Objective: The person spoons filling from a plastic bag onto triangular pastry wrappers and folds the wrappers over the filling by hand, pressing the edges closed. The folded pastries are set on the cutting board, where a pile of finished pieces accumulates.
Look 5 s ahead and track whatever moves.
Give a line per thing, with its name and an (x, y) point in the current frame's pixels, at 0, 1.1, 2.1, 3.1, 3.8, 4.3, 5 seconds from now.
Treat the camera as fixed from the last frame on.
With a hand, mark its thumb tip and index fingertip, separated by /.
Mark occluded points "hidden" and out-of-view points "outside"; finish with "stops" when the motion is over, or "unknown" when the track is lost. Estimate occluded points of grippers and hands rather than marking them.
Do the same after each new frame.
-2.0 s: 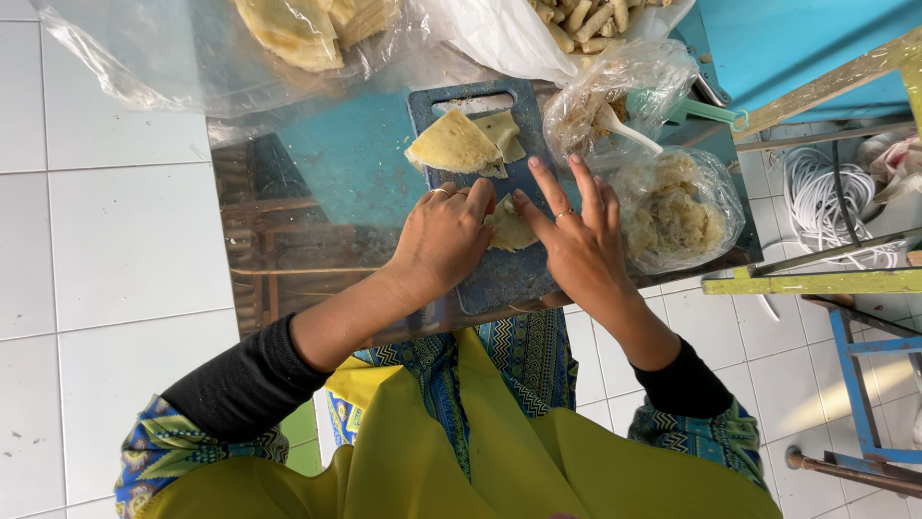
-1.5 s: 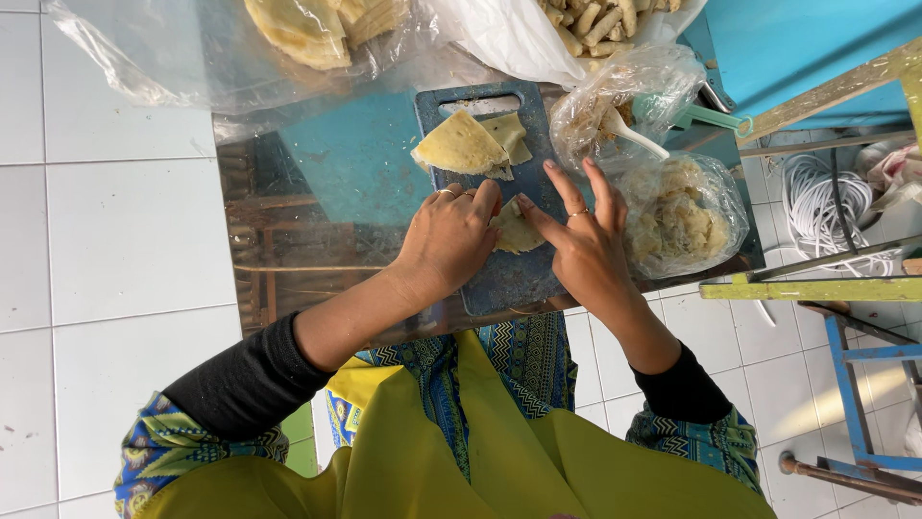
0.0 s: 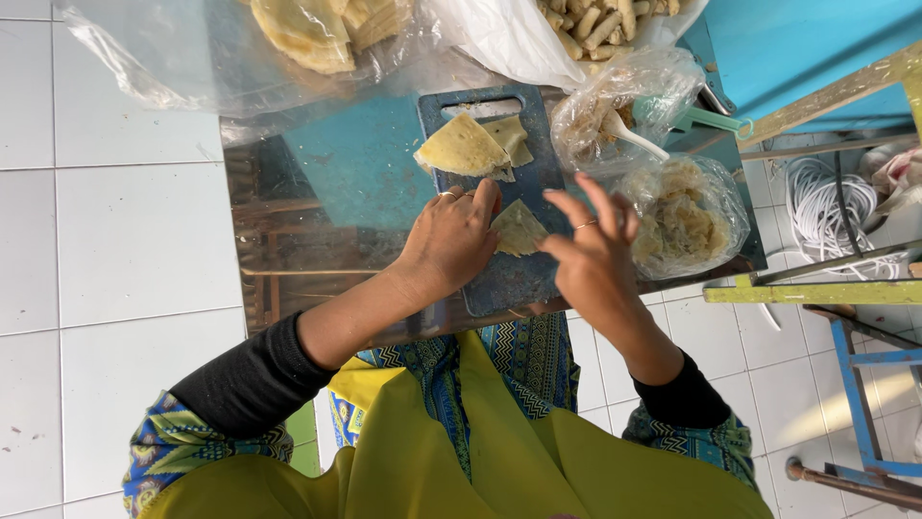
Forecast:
white plastic spoon: (631, 137) (631, 137) (631, 137) (648, 130) (546, 225) (540, 230) (664, 138)
left hand: (494, 234)/(487, 207) (495, 236)/(488, 208) (494, 228)/(492, 205) (504, 243)/(493, 211) (507, 258)/(495, 208) (513, 255)/(494, 209) (498, 262)/(505, 200)
right hand: (564, 244)/(541, 238) (590, 232)/(528, 205) (648, 148)/(659, 125) (676, 131)/(670, 123) (581, 233)/(577, 223) (576, 240)/(575, 228) (691, 146)/(688, 135)

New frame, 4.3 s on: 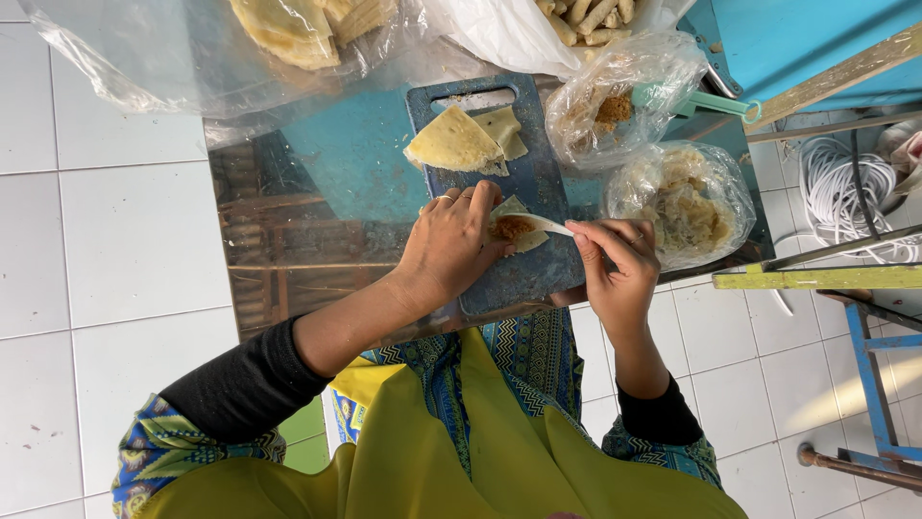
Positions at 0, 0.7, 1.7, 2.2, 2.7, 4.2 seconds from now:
white plastic spoon: (539, 223) (667, 123) (640, 125) stops
left hand: (513, 249)/(492, 202) (498, 256)/(503, 193) (487, 237)/(485, 232) (495, 226)/(493, 213) (495, 215)/(489, 200) (511, 216)/(496, 215)
right hand: (577, 232)/(575, 220) (696, 131)/(693, 119) (513, 255)/(530, 231) (512, 230)/(522, 217) (500, 245)/(510, 227) (527, 218)/(539, 221)

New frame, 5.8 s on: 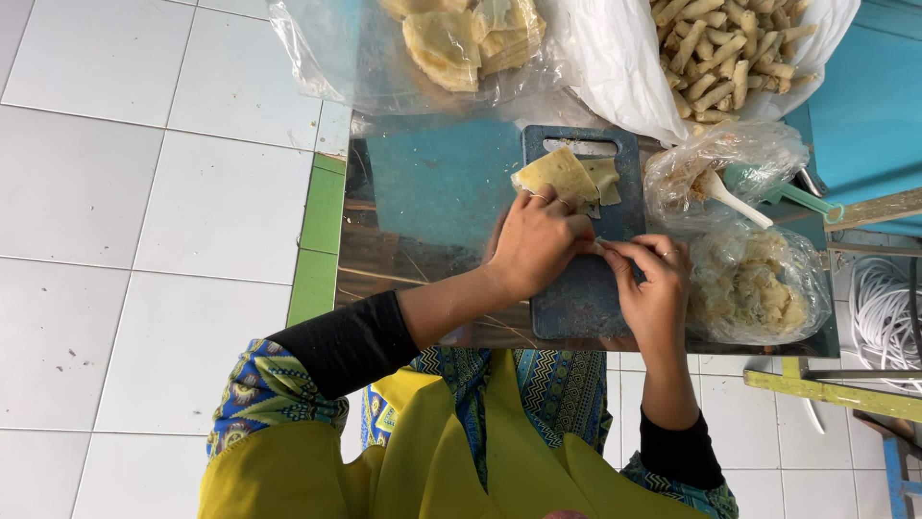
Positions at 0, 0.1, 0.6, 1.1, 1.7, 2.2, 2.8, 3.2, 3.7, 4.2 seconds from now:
triangular pastry wrapper: hidden hidden hidden hidden (546, 164) (553, 166) (631, 161) (588, 267) (594, 273) (594, 273)
left hand: (593, 249)/(582, 240) (589, 242)/(579, 236) (563, 180)/(558, 160) (514, 157)/(507, 153) (541, 177)/(518, 153) (530, 175)/(533, 157) (536, 166)/(519, 154) (563, 264)/(546, 239) (558, 275)/(548, 257) (556, 275)/(544, 257)
right hand: (607, 253)/(612, 244) (608, 248)/(613, 238) (613, 243)/(612, 218) (737, 70)/(772, 45) (557, 179)/(560, 172) (562, 165)/(563, 165) (650, 157)/(649, 148) (589, 307)/(591, 271) (780, 331)/(761, 311) (753, 297)/(752, 288)

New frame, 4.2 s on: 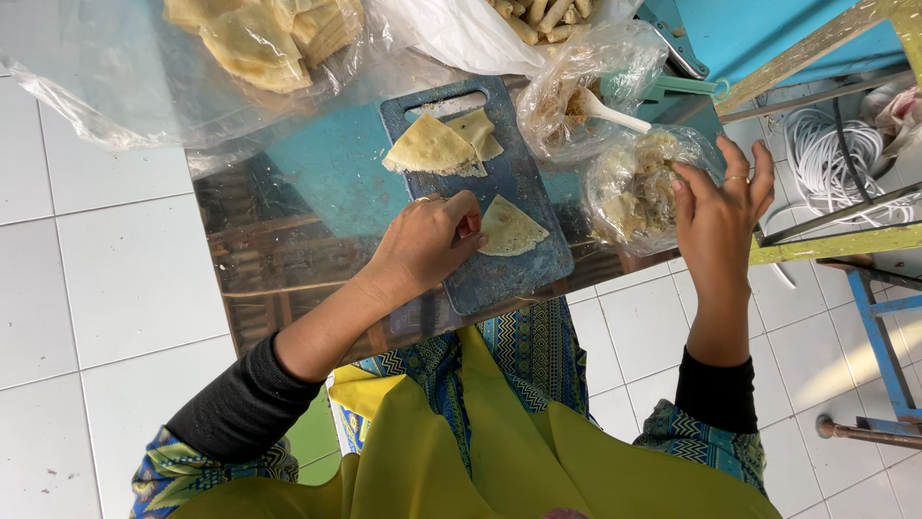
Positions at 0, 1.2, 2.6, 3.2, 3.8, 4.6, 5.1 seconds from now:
left hand: (484, 239)/(467, 225) (491, 238)/(478, 225) (495, 239)/(480, 209) stops
right hand: (681, 194)/(677, 185) (632, 211)/(637, 201) (529, 219)/(525, 199) (552, 228)/(513, 210) (679, 206)/(644, 184) (665, 205)/(665, 181) (540, 202)/(531, 195)

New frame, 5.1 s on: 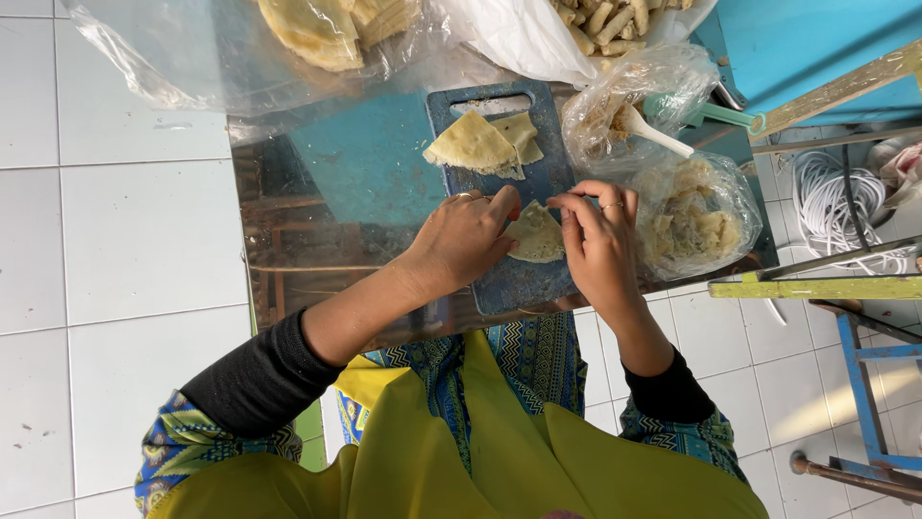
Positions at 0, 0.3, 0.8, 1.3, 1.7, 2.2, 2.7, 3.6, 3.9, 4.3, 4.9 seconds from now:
white plastic spoon: (653, 134) (653, 134) (653, 134) (653, 134) (653, 134) (653, 134) (653, 134) (640, 129) (645, 131) (650, 151) (556, 232)
left hand: (513, 244)/(508, 213) (514, 245)/(509, 214) (512, 245)/(506, 216) (512, 242)/(506, 215) (512, 242)/(505, 213) (510, 243)/(504, 214) (508, 242)/(505, 216) (502, 243)/(503, 219) (505, 243)/(507, 215) (513, 260)/(511, 213) (535, 268)/(516, 204)
right hand: (563, 211)/(554, 203) (569, 236)/(548, 213) (584, 235)/(538, 209) (602, 235)/(555, 215) (552, 247)/(523, 220) (585, 249)/(540, 235) (592, 247)/(562, 228) (660, 137)/(652, 133) (671, 128)/(662, 125) (689, 158)/(679, 151) (597, 243)/(592, 235)

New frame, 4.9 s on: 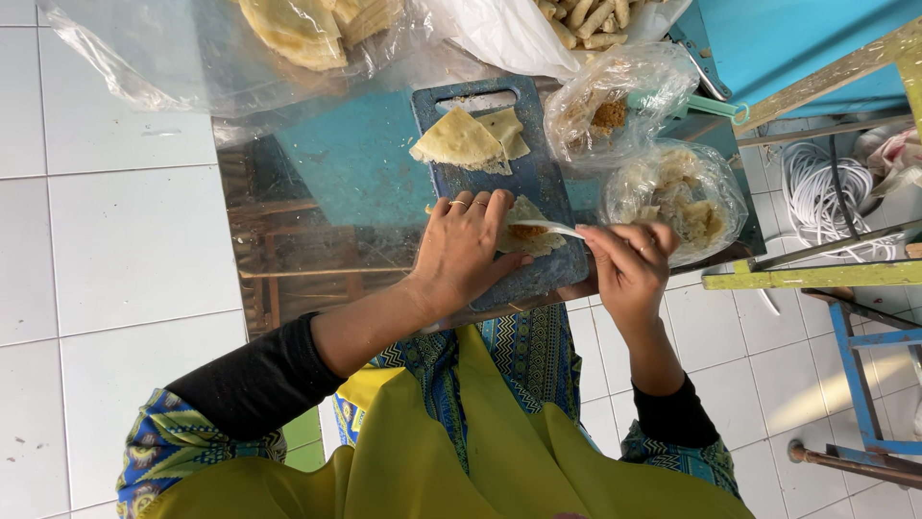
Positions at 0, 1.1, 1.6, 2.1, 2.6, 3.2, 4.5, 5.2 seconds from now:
white plastic spoon: (546, 226) (616, 191) (632, 134) stops
triangular pastry wrapper: (529, 232) (524, 233) (530, 234) (522, 232) (520, 234) (517, 223) (518, 224) (514, 216)
left hand: (527, 264)/(506, 200) (513, 267)/(501, 204) (504, 261)/(516, 205) (496, 263)/(502, 246) (499, 259)/(503, 251) (504, 235)/(498, 214) (505, 227)/(489, 215) (504, 213)/(500, 205)
right hand: (587, 237)/(582, 229) (651, 203)/(646, 196) (586, 210)/(599, 198) (543, 246)/(553, 236) (542, 248)/(548, 228) (522, 244)/(534, 214) (527, 233)/(545, 223) (529, 221)/(532, 211)

